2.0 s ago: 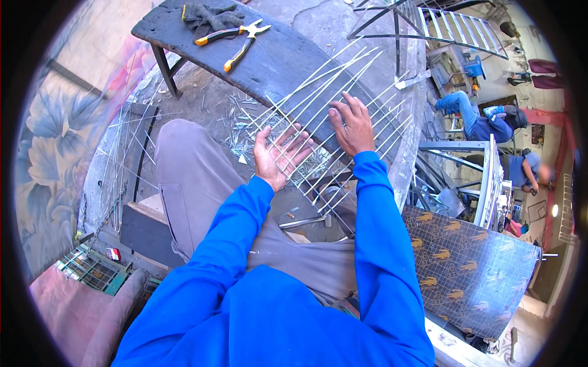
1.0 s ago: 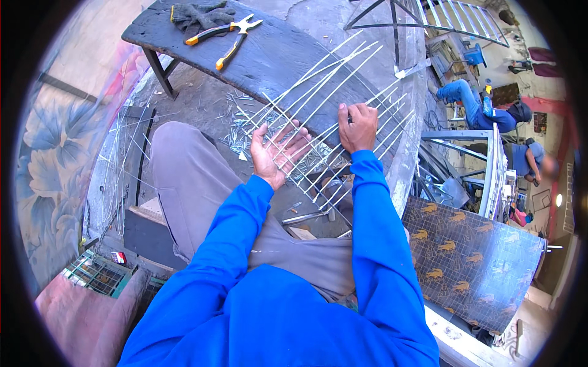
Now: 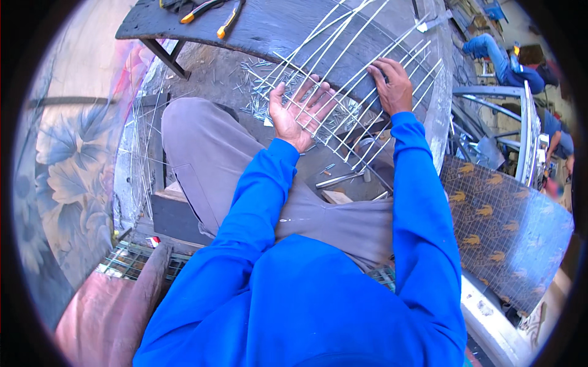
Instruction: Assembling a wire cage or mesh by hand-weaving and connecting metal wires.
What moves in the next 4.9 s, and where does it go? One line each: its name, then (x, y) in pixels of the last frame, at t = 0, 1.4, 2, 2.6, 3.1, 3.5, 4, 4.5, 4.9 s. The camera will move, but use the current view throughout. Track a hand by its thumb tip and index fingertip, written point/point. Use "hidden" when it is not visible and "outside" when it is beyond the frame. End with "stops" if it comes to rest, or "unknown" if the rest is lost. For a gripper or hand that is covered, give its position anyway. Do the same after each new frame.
left hand: (281, 83)/(317, 78) (292, 126)/(297, 118) (293, 125)/(294, 119) (261, 81)/(294, 77) (264, 85)/(308, 78) stops
right hand: (370, 68)/(375, 64) (362, 77)/(362, 73) (361, 77)/(359, 72) (367, 79)/(365, 74) (338, 69)/(337, 62) (329, 72)/(336, 67) (331, 71)/(340, 69) (329, 64)/(330, 52) (322, 63)/(327, 54)

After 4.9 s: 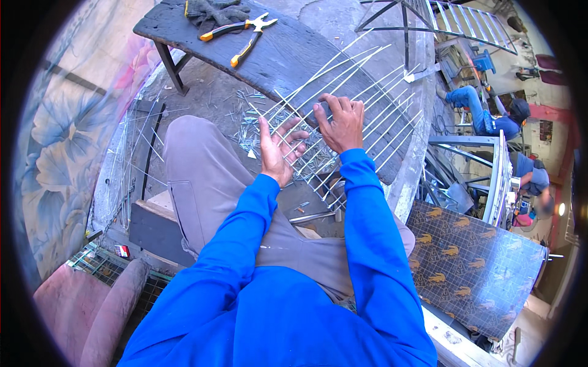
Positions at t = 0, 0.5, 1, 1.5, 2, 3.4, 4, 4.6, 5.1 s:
left hand: (257, 118)/(299, 122) (257, 118)/(300, 124) (257, 118)/(301, 124) (257, 118)/(302, 126) (258, 118)/(299, 120) (258, 119)/(295, 115) (259, 118)/(290, 116) (260, 118)/(288, 119) (263, 117)/(282, 119)
right hand: (315, 108)/(321, 100) (320, 107)/(327, 102) (319, 106)/(329, 101) (322, 104)/(333, 97) (316, 96)/(323, 93) (323, 98)/(330, 83) (314, 83)/(317, 77) (323, 88)/(326, 85) (339, 93)/(343, 82)

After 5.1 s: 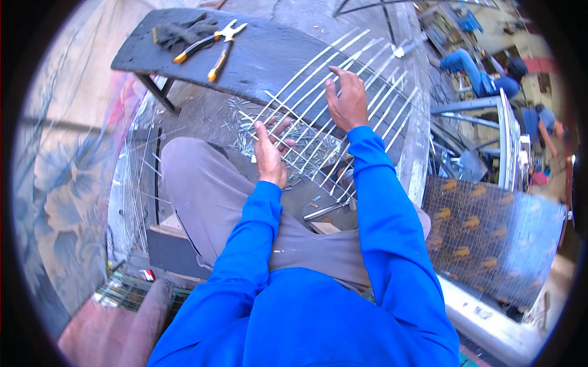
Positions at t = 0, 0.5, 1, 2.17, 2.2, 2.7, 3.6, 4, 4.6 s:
wire mesh grid: (331, 112) (337, 110) (348, 105) (333, 107) (334, 108) (337, 111) (344, 111) (347, 115) (348, 116)
left hand: (255, 123)/(275, 120) (252, 108)/(265, 110) (285, 120)/(294, 121) (316, 40)/(323, 41) (316, 41)/(324, 42) (309, 37)/(318, 36) (340, 44)/(343, 33) (361, 81)/(365, 68) (359, 84)/(358, 75)
right hand: (327, 82)/(329, 71) (371, 181)/(371, 178) (364, 172)/(363, 170) (415, 112)/(415, 110) (415, 112)/(416, 111) (411, 117)/(410, 116) (402, 115)/(408, 109) (372, 94)/(380, 90) (369, 99)/(372, 100)

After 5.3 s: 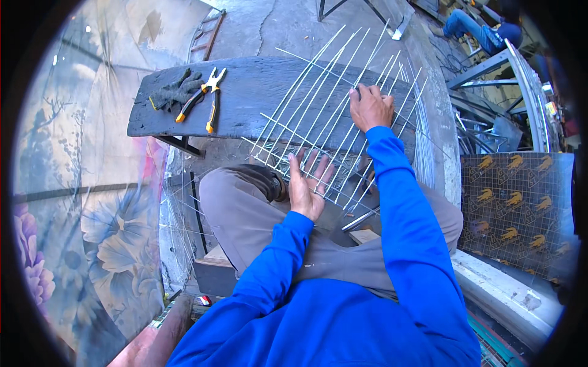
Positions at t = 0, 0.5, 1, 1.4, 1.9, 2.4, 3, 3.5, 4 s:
left hand: (290, 156)/(303, 152) (303, 159)/(315, 154) (305, 162)/(319, 154) (303, 160)/(325, 154) (308, 158)/(329, 155) (310, 155)/(331, 152) (316, 156)/(333, 155) (317, 159)/(331, 158) (312, 157)/(324, 156)
right hand: (352, 92)/(357, 90) (341, 110)/(357, 103) (348, 114)/(361, 96) (320, 102)/(333, 88) (326, 100)/(337, 93) (329, 103)/(335, 93) (347, 107)/(359, 109) (346, 110)/(359, 115) (351, 118)/(357, 106)

